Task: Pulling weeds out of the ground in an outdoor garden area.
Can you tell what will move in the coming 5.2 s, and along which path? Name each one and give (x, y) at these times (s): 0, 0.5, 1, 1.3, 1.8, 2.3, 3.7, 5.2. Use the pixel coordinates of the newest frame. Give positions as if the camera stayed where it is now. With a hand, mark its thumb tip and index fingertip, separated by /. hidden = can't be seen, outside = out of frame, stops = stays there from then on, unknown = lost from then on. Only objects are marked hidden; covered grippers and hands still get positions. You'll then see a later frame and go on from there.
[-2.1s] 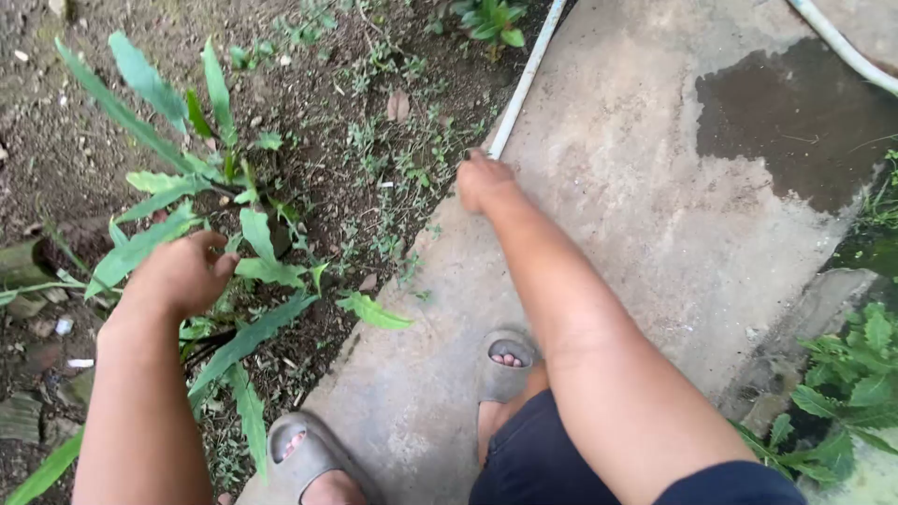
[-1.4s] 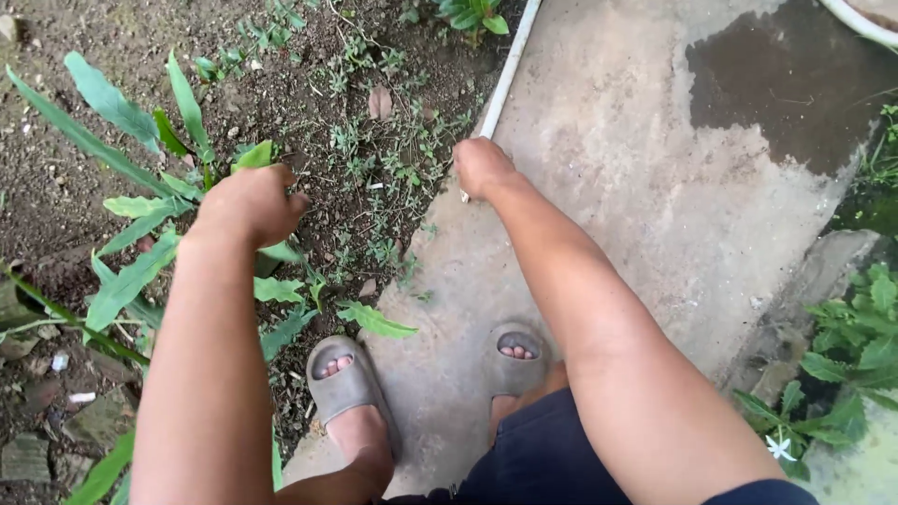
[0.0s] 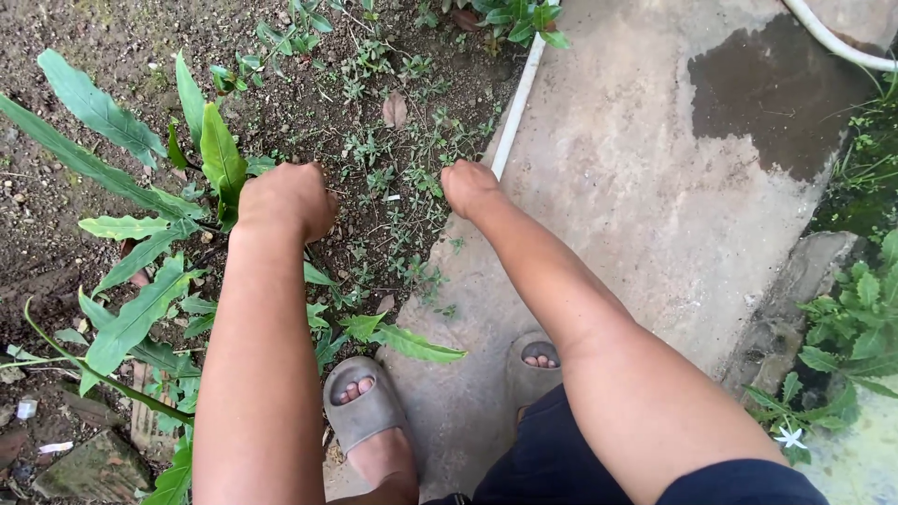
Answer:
thin weed sprig with long root: (449, 168) (455, 171) (473, 155) (483, 156) (538, 165) (533, 171) hidden (586, 188)
left hand: (328, 203)/(311, 198) (330, 204)/(314, 200) (342, 185)/(327, 176) (358, 182)/(339, 175) (374, 183)/(359, 173) (365, 187)/(347, 180) (350, 189)/(342, 182) (339, 196)/(331, 189)
right hand: (452, 178)/(457, 184) (458, 169)/(457, 174) (472, 145)/(467, 147) (481, 136)/(479, 132) (534, 148)/(531, 144) (536, 150)/(536, 147) (515, 185)/(506, 180) (471, 191)/(472, 191)

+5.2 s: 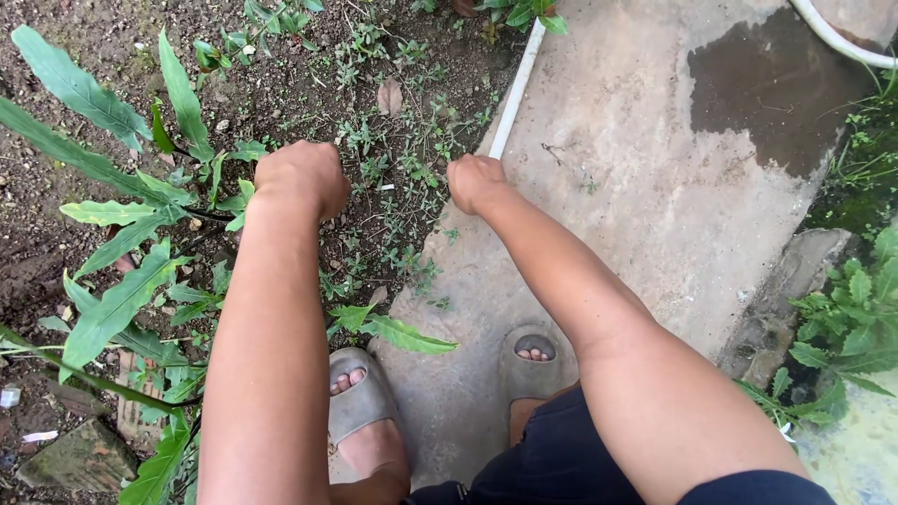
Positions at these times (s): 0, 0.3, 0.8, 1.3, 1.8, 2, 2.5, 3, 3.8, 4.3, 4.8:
small leafy weed: hidden (455, 167) (494, 144) (564, 127) (576, 125) (577, 130) (583, 126) (581, 131) (578, 139) stops
left hand: (331, 186)/(323, 179) (330, 184)/(322, 180) (336, 183)/(336, 173) (366, 180)/(349, 172) (352, 185)/(353, 176) (351, 185)/(352, 179) (341, 187)/(344, 177) (343, 184)/(343, 180) (326, 190)/(324, 180) (319, 190)/(319, 180) (313, 191)/(314, 184)
right hand: (466, 184)/(466, 184) (466, 189)/(466, 186) (494, 153)/(489, 152) (565, 136)/(567, 132) (585, 141)/(581, 139) (588, 141)/(579, 140) (585, 137)/(589, 119) (576, 146)/(581, 137) (469, 213)/(451, 209) (465, 201)/(452, 190) (465, 197)/(454, 191)

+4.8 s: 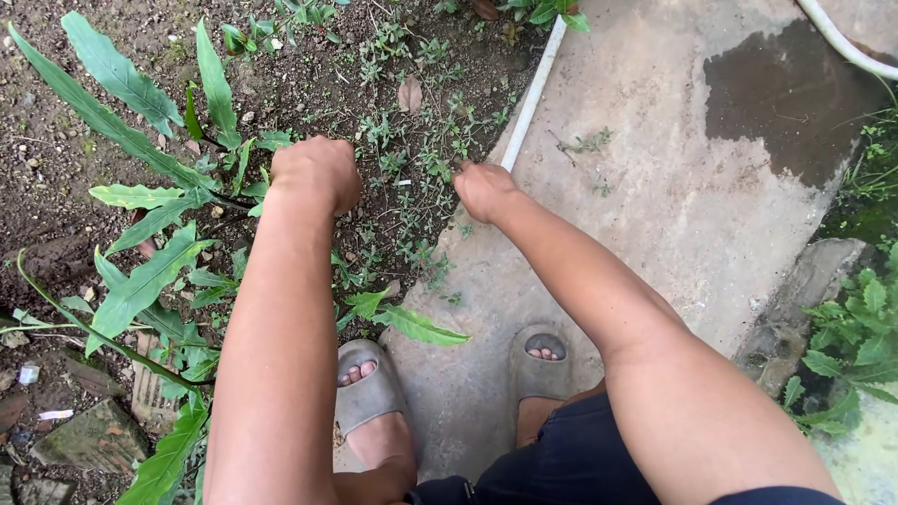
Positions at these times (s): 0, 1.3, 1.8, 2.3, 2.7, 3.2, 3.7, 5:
small wispy weed: (457, 171) (447, 189) (500, 155) (603, 138) (599, 175) (599, 175) (599, 175) hidden
left hand: (335, 181)/(335, 175) (345, 179)/(339, 175) (348, 177)/(345, 174) (460, 169)/(446, 143) (468, 181)/(466, 159) (412, 207)/(410, 206) (428, 240)/(429, 229) (356, 211)/(358, 203)
right hand: (478, 195)/(468, 189) (455, 191)/(464, 201) (498, 165)/(496, 161) (594, 145)/(601, 140) (627, 156)/(639, 135) (544, 180)/(539, 166) (468, 230)/(472, 225) (439, 205)/(448, 216)

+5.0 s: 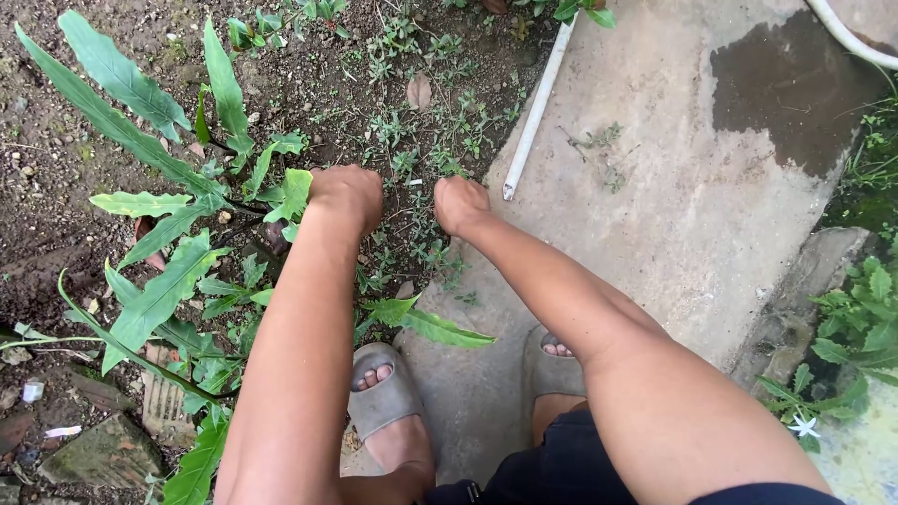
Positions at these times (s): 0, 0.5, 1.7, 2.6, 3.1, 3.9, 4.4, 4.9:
small weed stem: (442, 178) (436, 175) (596, 147) (621, 151) (621, 151) (621, 151) hidden hidden
small green weed sprig: hidden hidden hidden hidden hidden (448, 171) (437, 196) (568, 172)
left hand: (362, 206)/(363, 197) (357, 205)/(358, 196) (410, 189)/(407, 185) (384, 198)/(386, 192) (376, 192)/(380, 188) (375, 196)/(373, 192) (374, 199)/(376, 190) (390, 194)/(390, 188)
right hand: (444, 197)/(453, 208) (437, 207)/(444, 209) (600, 164)/(597, 153) (453, 206)/(460, 202) (449, 204)/(455, 198) (441, 203)/(456, 202) (436, 203)/(441, 204) (557, 159)/(552, 157)

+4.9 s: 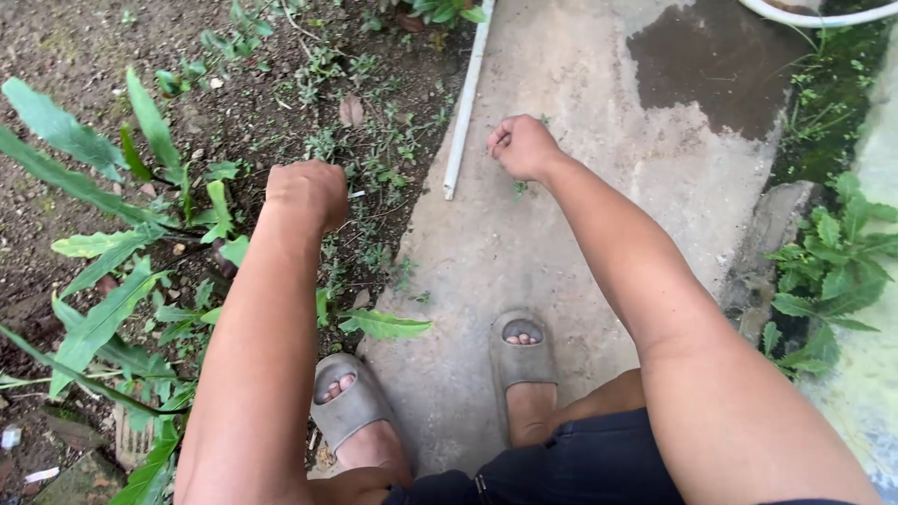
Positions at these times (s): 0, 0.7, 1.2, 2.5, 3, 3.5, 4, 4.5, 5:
small green weed sprig: (509, 161) (534, 179) stops
tiny weed tuft: hidden hidden hidden hidden (409, 126) (419, 152) (500, 114) (512, 130) (512, 130)
left hand: (326, 203)/(329, 198) (366, 190)/(366, 193) (363, 188)/(366, 177) (338, 195)/(346, 185) (337, 197)/(342, 186) (325, 196)/(330, 181) (331, 197)/(337, 186) stops
right hand: (496, 150)/(491, 149) (561, 134)/(555, 126) (449, 163)/(425, 156) (415, 142)/(411, 138) (417, 131)/(420, 133) (426, 162)/(426, 164) (482, 118)/(486, 112) (518, 137)/(513, 119) (445, 160)/(419, 136)

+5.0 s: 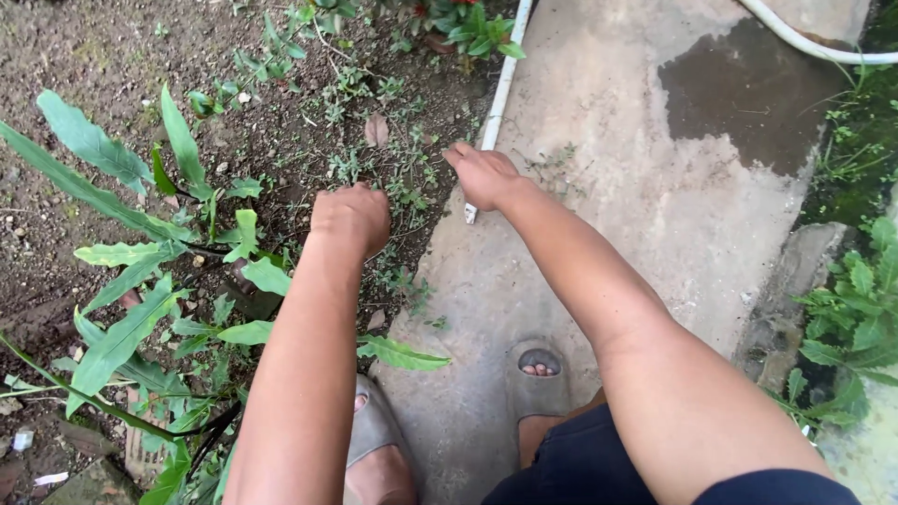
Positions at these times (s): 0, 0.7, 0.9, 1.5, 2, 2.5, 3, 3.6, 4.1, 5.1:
left hand: (367, 220)/(373, 213) (354, 222)/(363, 214) (354, 228)/(358, 219) (348, 228)/(352, 222) (345, 227)/(348, 221) (343, 224)/(345, 219) (344, 223)/(347, 212) (360, 223)/(365, 218) (346, 226)/(349, 219) (331, 232)/(333, 222)
right hand: (476, 186)/(452, 160) (470, 167)/(475, 159) (475, 160)/(475, 155) (445, 158)/(442, 147) (462, 163)/(457, 154) (453, 147)/(455, 145) (443, 148)/(445, 145) (543, 169)/(551, 146) (474, 191)/(451, 174) (447, 177)/(445, 171)

